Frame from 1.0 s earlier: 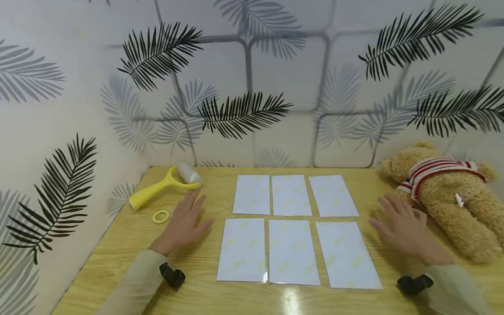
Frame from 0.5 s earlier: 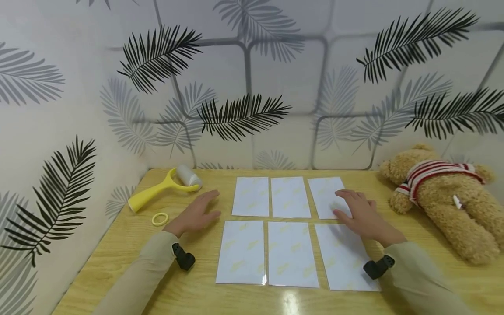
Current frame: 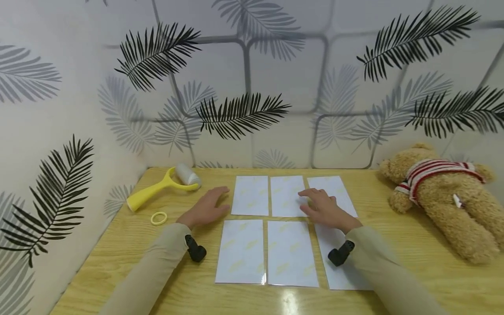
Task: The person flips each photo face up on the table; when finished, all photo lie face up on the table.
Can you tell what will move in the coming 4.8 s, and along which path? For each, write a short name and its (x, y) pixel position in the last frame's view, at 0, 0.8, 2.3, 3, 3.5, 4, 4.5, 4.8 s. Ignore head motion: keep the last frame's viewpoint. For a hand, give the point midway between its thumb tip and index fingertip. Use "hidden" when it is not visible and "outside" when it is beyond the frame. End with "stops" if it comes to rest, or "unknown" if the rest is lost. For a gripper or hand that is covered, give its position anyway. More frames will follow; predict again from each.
photo of a potted plant: (251, 195) (251, 195) (249, 186) (245, 184) (242, 185) (245, 190) (248, 188) (247, 193)
left hand: (232, 194) (240, 198) (233, 184) (235, 180) (237, 174) (248, 185) (247, 193) (245, 197)
right hand: (297, 197) (267, 193) (257, 184) (254, 185) (246, 184) (256, 171) (258, 177) (258, 185)

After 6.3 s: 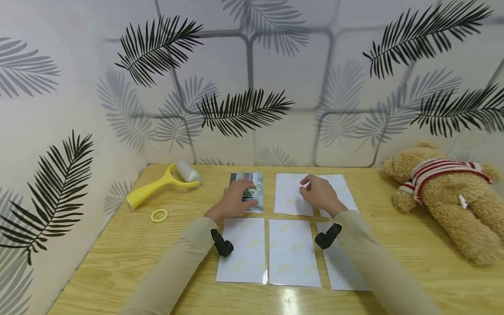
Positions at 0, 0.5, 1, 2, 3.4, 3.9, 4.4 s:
photo of pink flowers: (293, 193) (293, 193) (293, 193) (293, 186) (289, 185) (284, 186) (289, 193)
left hand: (258, 191) (278, 193) (282, 200) (280, 193) (275, 176) (276, 171) (285, 177)
right hand: (298, 184) (308, 188) (309, 186) (296, 182) (295, 184) (292, 180) (293, 170)

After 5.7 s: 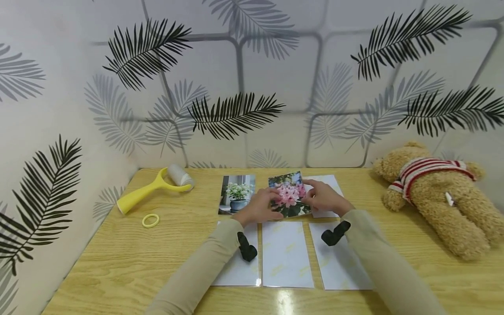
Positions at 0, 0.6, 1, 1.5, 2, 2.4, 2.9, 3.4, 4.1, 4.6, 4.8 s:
left hand: (281, 204) (274, 203) (275, 203) (291, 195) (308, 193) (310, 197) (311, 198) (310, 197) (303, 178) (308, 175) (313, 175)
right hand: (299, 187) (291, 192) (292, 194) (315, 187) (334, 186) (335, 189) (338, 185) (331, 184) (333, 179) (327, 182) (322, 183)

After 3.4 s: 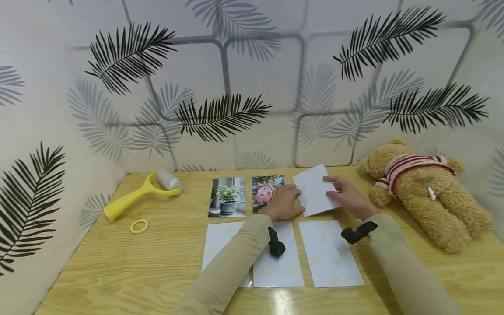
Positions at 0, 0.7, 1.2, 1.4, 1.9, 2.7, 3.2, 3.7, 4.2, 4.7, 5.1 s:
left hand: (300, 196) (292, 177) (297, 174) (301, 174) (310, 180) (312, 196) (310, 200) (303, 200) (302, 199) (294, 191) (271, 203)
right hand: (320, 183) (321, 177) (316, 180) (311, 182) (310, 176) (325, 173) (329, 186) (321, 188) (320, 186) (306, 188) (290, 200)

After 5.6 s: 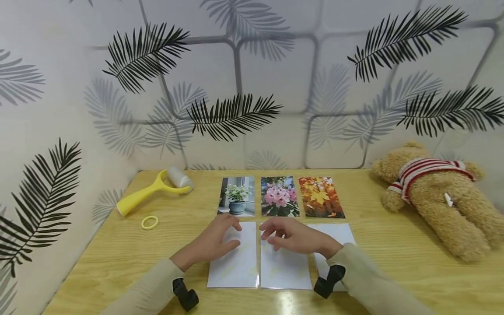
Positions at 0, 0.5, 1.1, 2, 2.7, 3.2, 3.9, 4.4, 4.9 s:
photo of a red flower: (235, 256) (235, 256) (235, 256) (231, 250) (230, 245) (226, 241) (218, 253) (217, 259) (227, 253)
left hand: (243, 230) (225, 248) (224, 251) (224, 251) (216, 231) (211, 224) (214, 220) (225, 228) (231, 241)
right hand: (264, 228) (262, 230) (261, 219) (246, 228) (242, 228) (239, 227) (233, 237) (233, 221) (234, 225)

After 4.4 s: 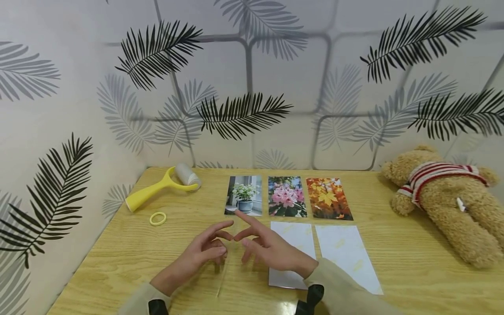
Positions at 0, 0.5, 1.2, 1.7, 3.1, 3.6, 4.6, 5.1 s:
photo of a red flower: (225, 257) (235, 251) (235, 256) (235, 254) (235, 246) stops
left hand: (233, 227) (239, 239) (235, 254) (234, 251) (277, 250) (281, 257) (281, 255) (282, 253)
right hand: (241, 219) (242, 224) (251, 240) (251, 239) (304, 235) (310, 229) (302, 226) (296, 237)

